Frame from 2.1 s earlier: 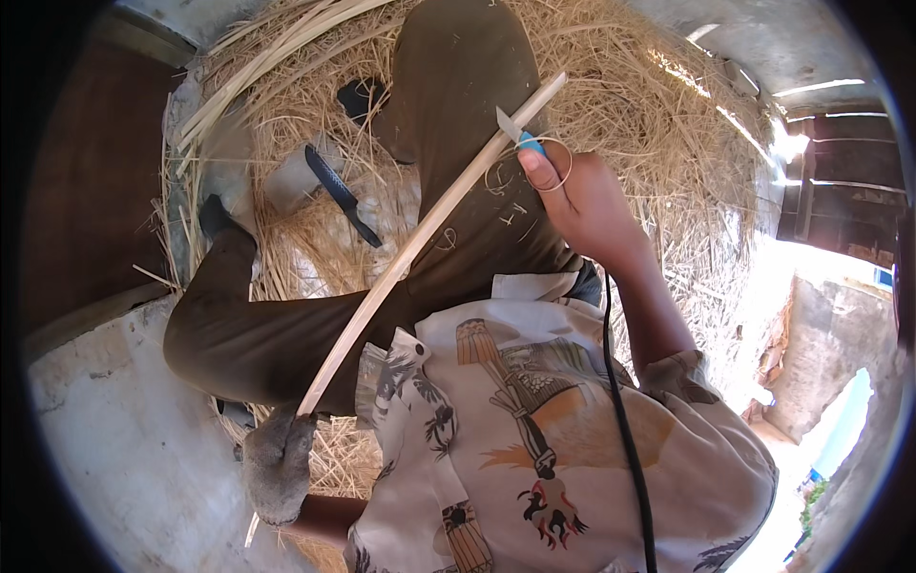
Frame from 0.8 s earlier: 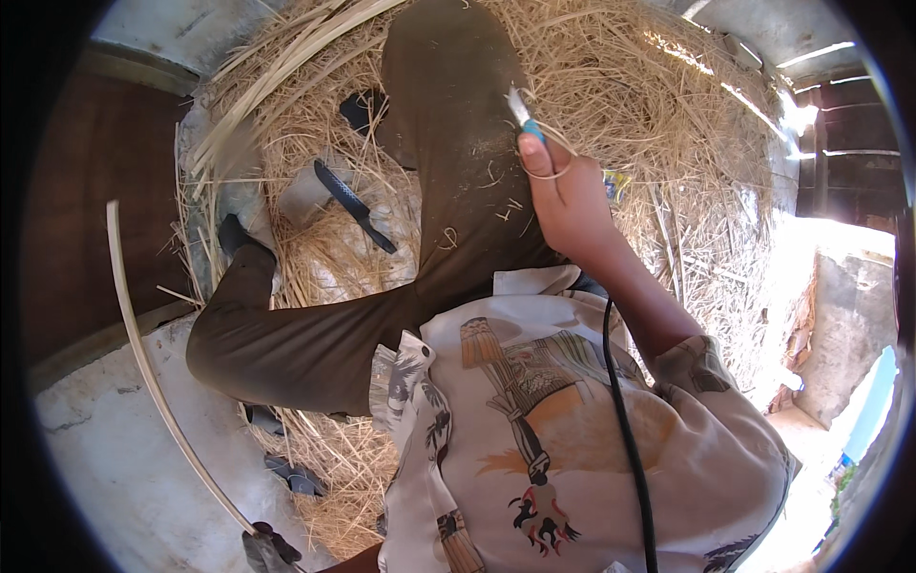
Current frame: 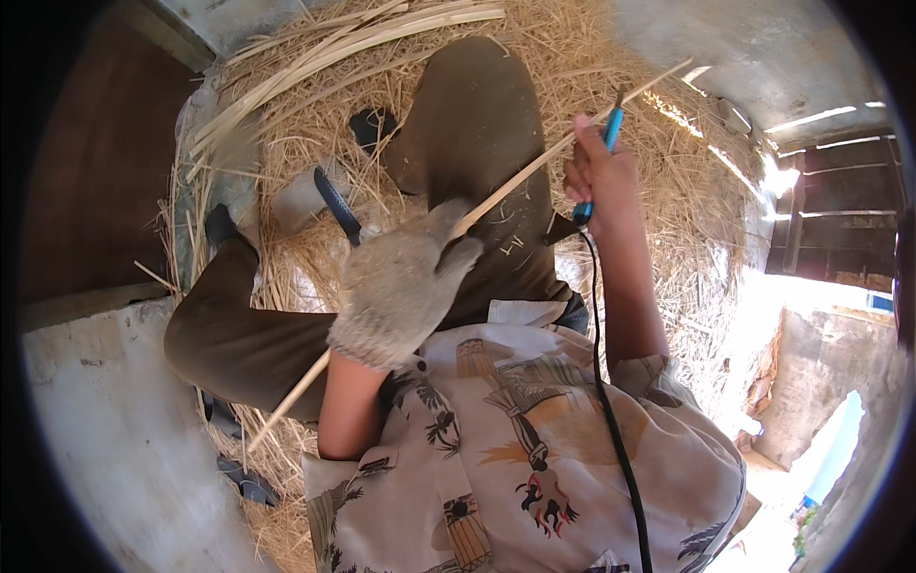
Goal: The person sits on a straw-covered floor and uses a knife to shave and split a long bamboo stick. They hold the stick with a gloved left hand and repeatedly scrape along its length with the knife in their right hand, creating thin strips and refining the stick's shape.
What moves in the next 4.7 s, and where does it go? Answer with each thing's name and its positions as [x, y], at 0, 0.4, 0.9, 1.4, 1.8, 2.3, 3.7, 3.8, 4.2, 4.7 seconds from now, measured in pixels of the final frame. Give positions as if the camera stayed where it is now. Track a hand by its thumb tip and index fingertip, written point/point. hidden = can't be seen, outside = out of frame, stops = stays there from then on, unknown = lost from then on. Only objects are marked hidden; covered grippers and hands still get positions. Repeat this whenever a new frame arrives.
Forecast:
long bamboo strip: [469, 219] [464, 211] [465, 211] [448, 229] [423, 249] [387, 304] [414, 229] [429, 211] [486, 164] [486, 168]
blue-handled utility knife: [610, 136] [566, 146] [527, 181] [520, 178] [520, 174] [527, 167] [544, 144] [537, 152] [526, 167] [538, 164]
left hand: [467, 240]/[450, 223] [466, 231]/[444, 234] [475, 228]/[452, 237] [448, 253]/[430, 262] [383, 321]/[367, 324] [299, 444]/[293, 451] [374, 278]/[363, 282] [394, 257]/[384, 260] [461, 201]/[459, 189] [458, 211]/[466, 191]
right hand: [584, 113]/[591, 149] [569, 128]/[563, 170] [527, 194]/[545, 207] [515, 195]/[536, 205] [516, 190]/[536, 205] [527, 179]/[540, 206] [546, 156]/[556, 182] [534, 167]/[549, 189] [521, 182]/[542, 193] [532, 177]/[545, 191]

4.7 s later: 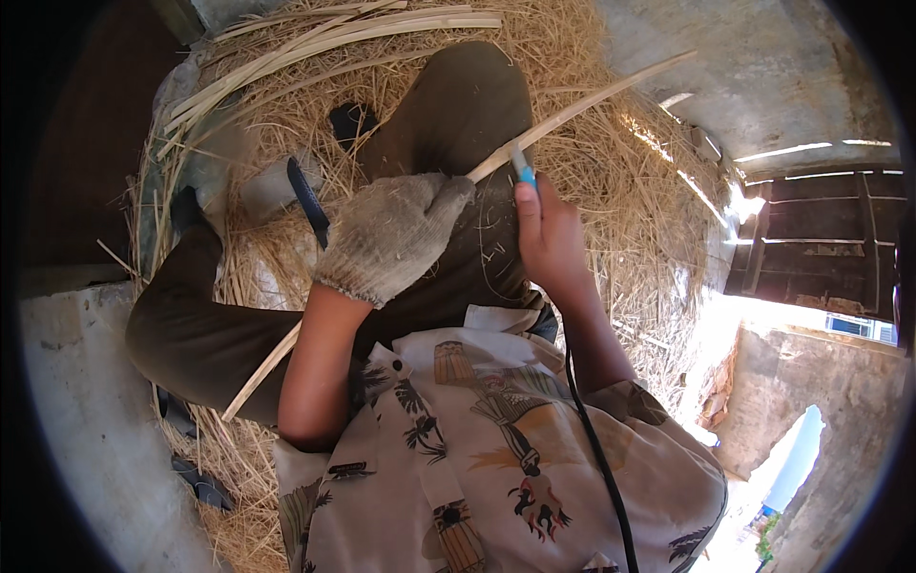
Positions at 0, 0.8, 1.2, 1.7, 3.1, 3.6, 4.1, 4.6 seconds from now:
long bamboo strip: [478, 173] [454, 196] [433, 219] [383, 258] [256, 266] [421, 228] [465, 206] [452, 212]
blue-handled utility knife: [525, 175] [514, 177] [517, 177] [526, 166] [585, 174] [526, 190] [517, 190] [504, 192]
left hand: [446, 213]/[454, 194] [431, 222]/[427, 218] [401, 254]/[388, 261] [292, 372]/[273, 386] [223, 421]/[221, 429] [403, 256]/[387, 249] [448, 233]/[439, 219] [445, 243]/[432, 217]
right hand: [520, 187]/[529, 202] [507, 189]/[524, 203] [508, 187]/[522, 202] [517, 179]/[522, 200] [599, 179]/[567, 209] [522, 198]/[529, 219] [508, 203]/[525, 221] [491, 206]/[519, 222]

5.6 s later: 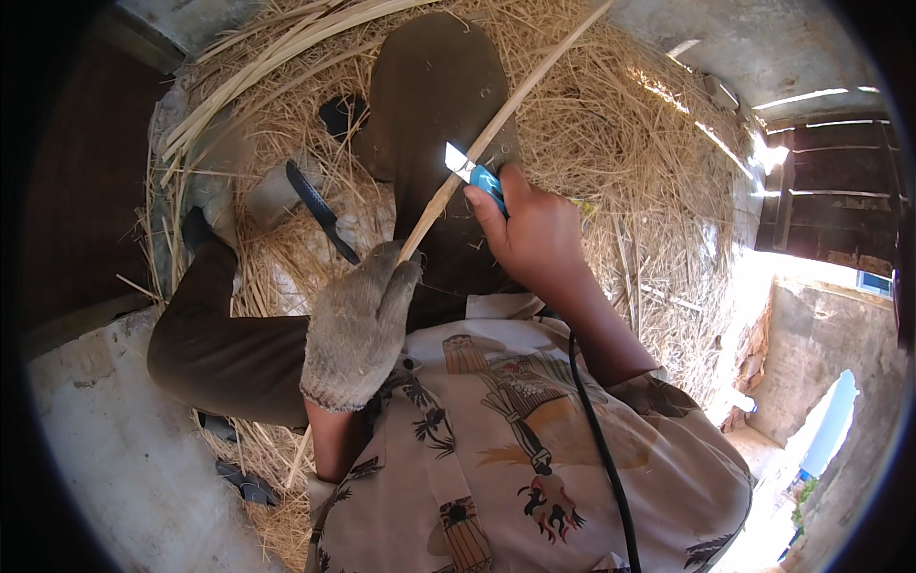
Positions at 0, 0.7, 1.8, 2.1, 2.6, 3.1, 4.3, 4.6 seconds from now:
long bamboo strip: [425, 221] [382, 275] [73, 414] [276, 267] [428, 215] [430, 209] [438, 205] [438, 208]
blue-handled utility knife: [481, 179] [491, 156] [525, 137] [589, 129] [504, 160] [532, 151] [556, 125] [527, 158]
left hand: [408, 274]/[404, 259] [316, 416]/[309, 399] [216, 527]/[211, 509] [251, 398]/[243, 377] [424, 238]/[402, 239] [427, 232]/[407, 237] [433, 231]/[415, 233] [431, 234]/[412, 222]
right hand: [468, 194]/[509, 204] [484, 173]/[510, 195] [520, 150]/[519, 183] [586, 134]/[558, 177] [497, 180]/[522, 182] [518, 170]/[544, 182] [544, 136]/[563, 156] [524, 164]/[553, 174]

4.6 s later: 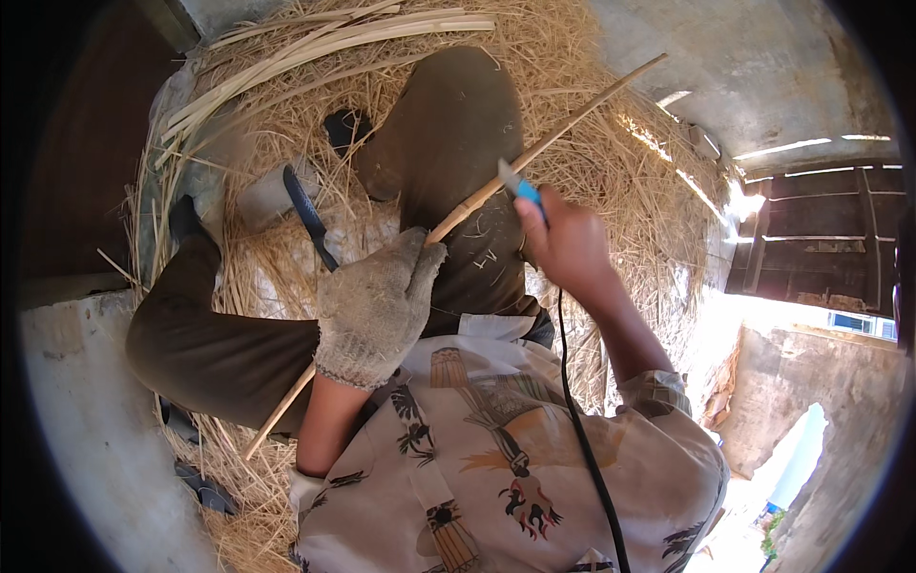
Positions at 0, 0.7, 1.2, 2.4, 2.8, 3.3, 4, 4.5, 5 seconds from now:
long bamboo strip: [442, 229] [441, 227] [442, 224] [455, 213] [455, 215] [458, 218] [457, 215] [449, 219] [447, 222]
blue-handled utility knife: [525, 192] [517, 189] [554, 157] [619, 88] [635, 73] [638, 80] [655, 73] [515, 190] [551, 143]
left hand: [435, 253]/[416, 240] [434, 250]/[415, 233] [434, 255]/[414, 241] [434, 256]/[415, 238] [436, 256]/[418, 234] [436, 253]/[416, 242] [437, 258]/[420, 241] [429, 253]/[413, 260] [432, 250]/[412, 266]
right hand: [523, 197]/[546, 209] [513, 195]/[540, 204] [535, 177]/[553, 187] [617, 88]/[615, 114] [634, 76]/[627, 97] [639, 81]/[634, 98] [656, 74]/[639, 96] [507, 206]/[530, 208] [545, 157]/[558, 172]

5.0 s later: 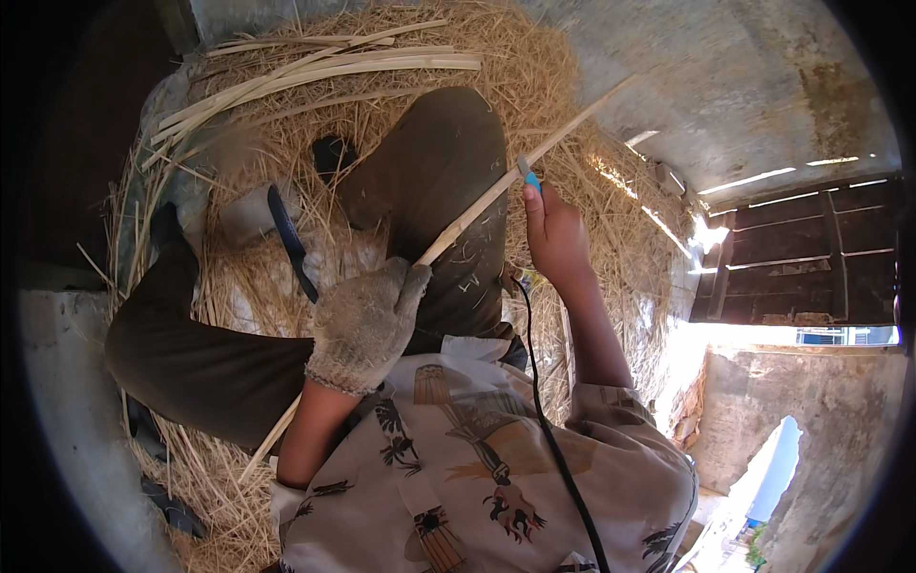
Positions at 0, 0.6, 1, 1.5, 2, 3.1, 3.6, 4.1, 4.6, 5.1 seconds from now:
long bamboo strip: [437, 248] [436, 252] [433, 258] [433, 253] [438, 248] [385, 279] [364, 257] [409, 231] [420, 221] [388, 248]
blue-handled utility knife: [531, 180] [543, 186] [507, 208] [512, 199] [534, 177] [600, 148] [593, 182] [483, 209] [476, 210] [488, 199]
left hand: [422, 273]/[401, 288] [422, 272]/[399, 292] [423, 282]/[399, 294] [431, 281]/[404, 291] [425, 276]/[402, 293] [300, 353]/[284, 360] [308, 329]/[297, 324] [374, 272]/[372, 241] [388, 263]/[390, 226] [349, 295]/[341, 260]
right hand: [525, 193]/[535, 207] [534, 199]/[544, 213] [502, 220]/[519, 223] [508, 215]/[521, 216] [524, 188]/[536, 198] [600, 148]/[590, 168] [603, 162]/[576, 189] [478, 225]/[499, 231] [472, 224]/[490, 239] [477, 217]/[491, 234]

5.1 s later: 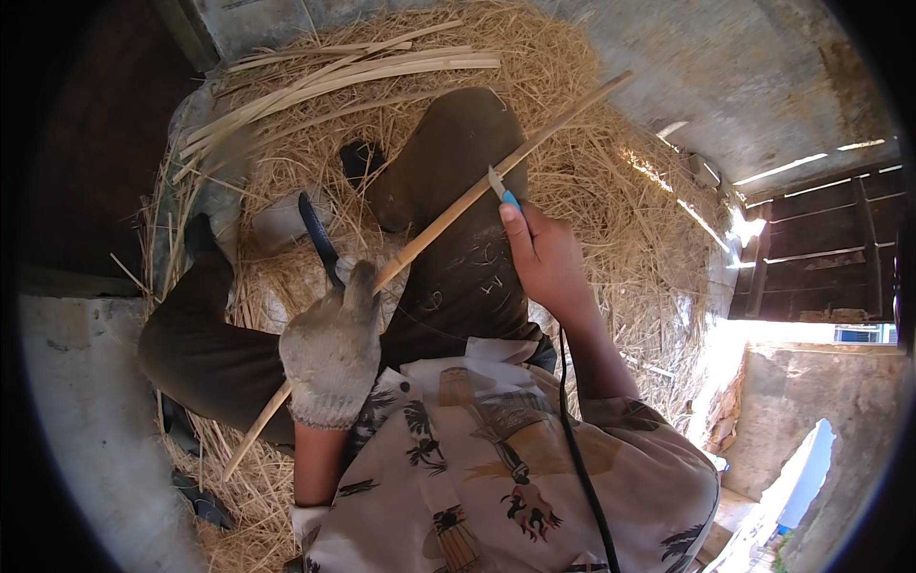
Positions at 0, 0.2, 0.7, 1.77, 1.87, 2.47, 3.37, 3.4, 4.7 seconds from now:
long bamboo strip: [408, 252] [389, 272] [342, 311] [480, 223] [479, 223] [480, 221] [457, 279] [451, 286] [461, 272]
blue-handled utility knife: [508, 199] [500, 204] [519, 185] [554, 211] [552, 189] [595, 145] [647, 126] [646, 127] [639, 93]
left hand: [371, 299]/[362, 266] [341, 328]/[330, 296] [222, 422]/[214, 407] [482, 241]/[453, 252] [476, 242]/[448, 254] [481, 242]/[456, 257] [423, 331]/[402, 338] [420, 337]/[399, 344] [437, 316]/[419, 323]
right hand: [497, 218]/[514, 235] [496, 218]/[514, 236] [518, 196]/[520, 229] [533, 209]/[540, 222] [539, 192]/[545, 205] [581, 149]/[584, 162] [644, 137]/[648, 144] [643, 138]/[648, 145] [636, 109]/[639, 115]

